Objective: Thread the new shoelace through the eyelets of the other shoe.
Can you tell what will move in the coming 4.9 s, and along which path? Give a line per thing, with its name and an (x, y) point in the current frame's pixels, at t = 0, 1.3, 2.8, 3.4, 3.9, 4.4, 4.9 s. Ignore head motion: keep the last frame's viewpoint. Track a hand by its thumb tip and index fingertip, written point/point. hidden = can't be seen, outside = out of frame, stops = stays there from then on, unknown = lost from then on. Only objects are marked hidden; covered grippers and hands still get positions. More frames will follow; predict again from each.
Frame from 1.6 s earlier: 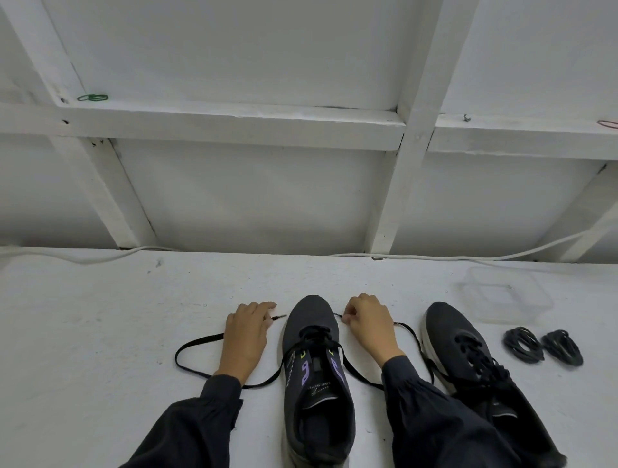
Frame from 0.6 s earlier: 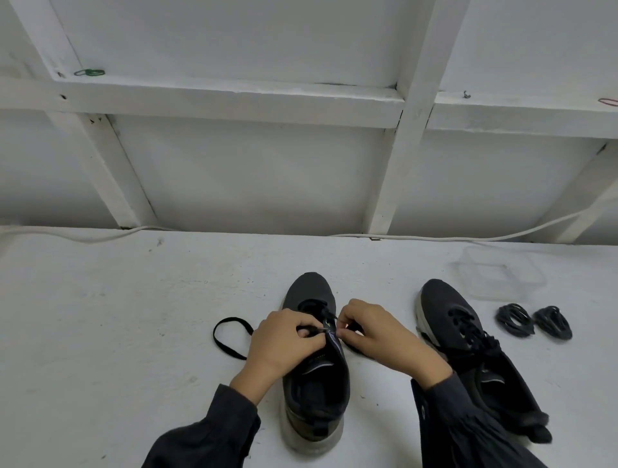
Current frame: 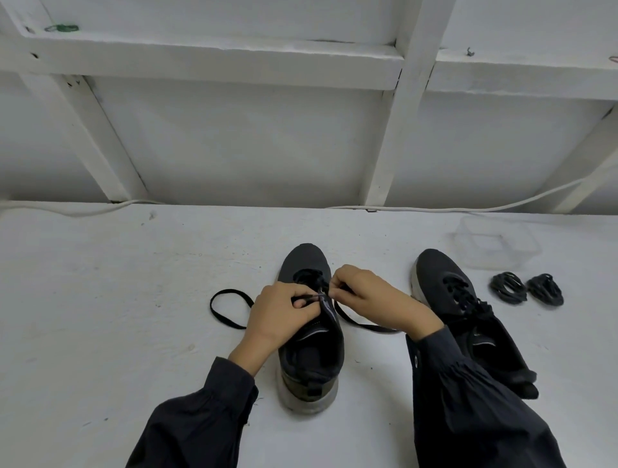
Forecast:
flat black shoelace: (314, 288) (300, 286) (302, 289) (307, 284) (304, 285) (304, 283) (317, 280)
left hand: (319, 301)/(324, 302) (285, 280)/(297, 282) (300, 300)/(305, 293) (305, 287)/(307, 291) (308, 291)/(307, 291) (318, 290)/(317, 267) (330, 291)/(329, 287)
right hand: (330, 289)/(335, 295) (306, 288)/(307, 291) (306, 295)/(306, 296) (309, 289)/(306, 271) (305, 281)/(305, 281) (309, 280)/(309, 277) (312, 271)/(311, 267)

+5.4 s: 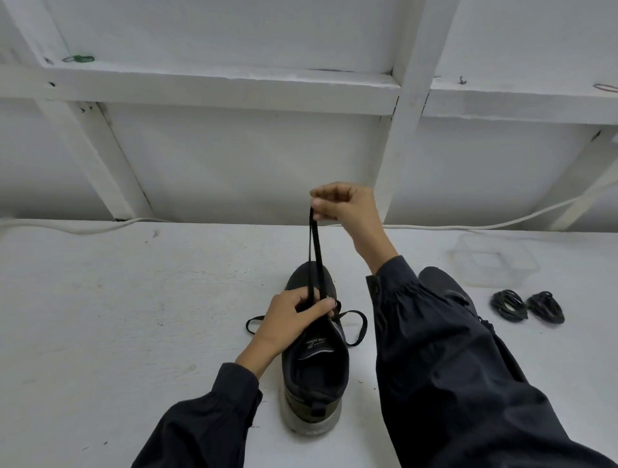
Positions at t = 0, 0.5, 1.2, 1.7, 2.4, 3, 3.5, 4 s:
flat black shoelace: (316, 262) (314, 291) (320, 251) (317, 290) (312, 253) (312, 241) (309, 247) (311, 301)
left hand: (333, 302)/(331, 308) (333, 302)/(333, 303) (336, 305)/(331, 309) (337, 306)/(333, 305) (333, 309)/(327, 292) (343, 317)/(327, 287) (326, 282)/(330, 269) (262, 294)/(260, 283)
right hand: (314, 205)/(314, 192) (304, 283)/(319, 290) (318, 187)/(325, 194) (307, 284)/(323, 293) (303, 211)/(317, 218) (307, 182)/(312, 186) (307, 205)/(312, 197) (369, 291)/(366, 276)

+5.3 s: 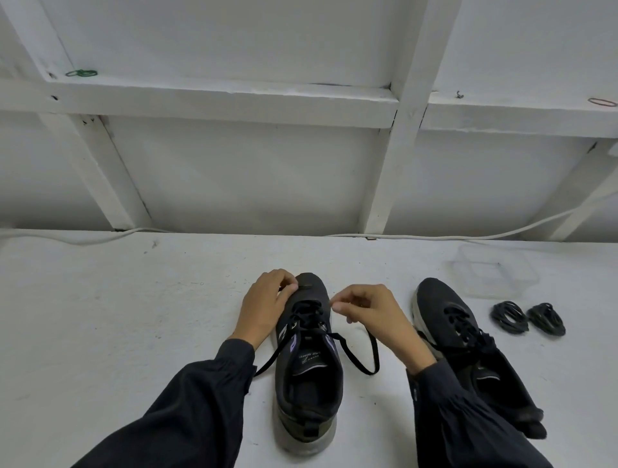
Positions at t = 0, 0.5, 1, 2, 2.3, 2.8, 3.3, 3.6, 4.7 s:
left hand: (293, 283)/(297, 286) (271, 297)/(283, 300) (325, 344)/(322, 343) (326, 350)/(326, 345) (326, 349)/(324, 346) (335, 342)/(329, 334) (326, 340)/(323, 345) (317, 339)/(316, 335) (291, 344)/(296, 338)
right hand: (334, 304)/(329, 303) (343, 337)/(341, 342) (338, 335)/(337, 341) (334, 336)/(336, 344) (321, 335)/(331, 340) (334, 332)/(331, 327) (342, 337)/(332, 334) (331, 338)/(319, 343) (298, 346)/(297, 339)

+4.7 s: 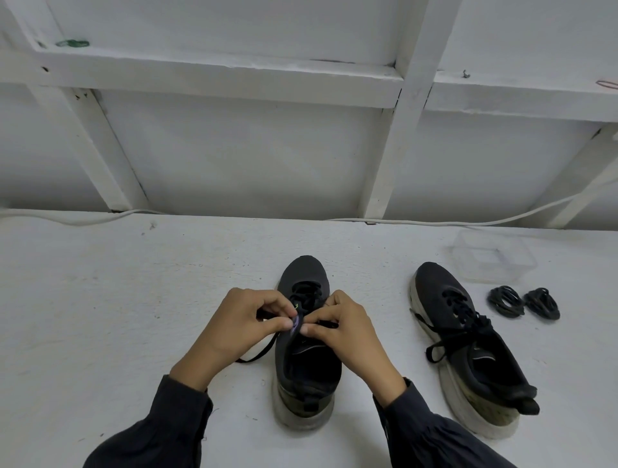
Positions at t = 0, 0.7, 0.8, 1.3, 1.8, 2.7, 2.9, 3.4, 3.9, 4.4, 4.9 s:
flat black shoelace: (303, 305) (303, 305) (305, 305) (305, 310) (310, 313) (307, 315) (308, 314) (318, 247) (318, 303) (318, 260) (317, 253)
left hand: (290, 323)/(295, 317) (296, 322)/(295, 311) (295, 321)/(301, 312) (300, 335)/(308, 318) (306, 322)/(307, 319) (328, 328)/(317, 278) (338, 326)/(332, 298) (340, 328)/(332, 310) (339, 326)/(332, 308) (342, 328)/(333, 310) (323, 301)/(331, 303)
right hand: (298, 325)/(296, 319) (294, 331)/(295, 325) (296, 329)/(296, 327) (304, 333)/(309, 335) (311, 321)/(312, 324) (307, 313)/(308, 311) (308, 314)/(307, 311) (321, 166)/(323, 164) (311, 285)/(333, 305) (311, 221)/(316, 226) (325, 199)/(322, 201)

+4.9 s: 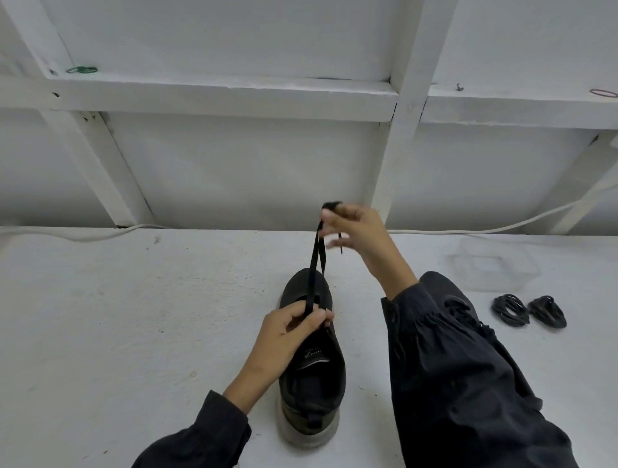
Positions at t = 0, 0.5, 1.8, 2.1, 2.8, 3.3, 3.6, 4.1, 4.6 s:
flat black shoelace: (317, 265) (309, 296) (310, 316) stops
left hand: (324, 313)/(332, 315) (302, 293)/(309, 294) (300, 307)/(300, 312) (288, 303)/(286, 309) (301, 314)/(300, 315) (294, 310)/(292, 332) (303, 314)/(303, 315) (290, 314)/(289, 317) (284, 310)/(282, 319)
right hand: (324, 212)/(322, 214) (319, 298)/(317, 295) (323, 305)/(324, 309) (328, 306)/(330, 312) (323, 313)/(322, 316) (322, 312)/(321, 316) (317, 309)/(317, 312) (324, 310)/(326, 315) (324, 310)/(330, 317)

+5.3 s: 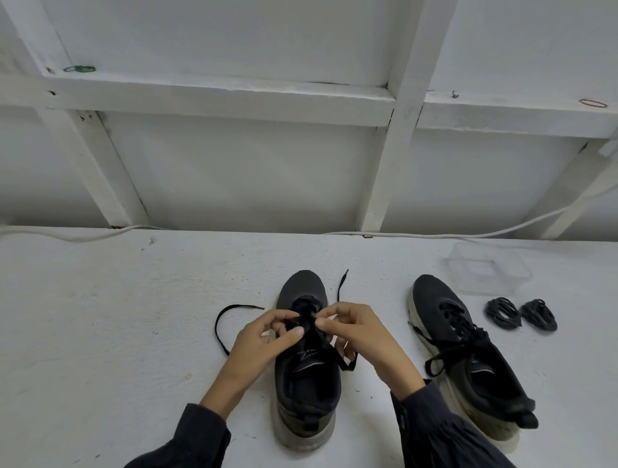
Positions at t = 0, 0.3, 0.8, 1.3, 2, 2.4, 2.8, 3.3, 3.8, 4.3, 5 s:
left hand: (305, 329)/(302, 317) (294, 318)/(298, 327) (296, 314)/(289, 334) (274, 320)/(273, 335) (293, 317)/(294, 320) (290, 335)/(287, 343) (307, 317)/(301, 342) (281, 324)/(280, 341) (301, 315)/(299, 335) (296, 308)/(291, 332) (293, 316)/(296, 334)
right hand: (315, 319)/(315, 322) (311, 314)/(315, 323) (313, 309)/(319, 324) (325, 314)/(328, 322) (318, 321)/(324, 331) (325, 323)/(332, 334) (313, 323)/(322, 333) (336, 316)/(342, 325) (328, 314)/(335, 326) (321, 311)/(325, 325) (320, 313)/(326, 327)

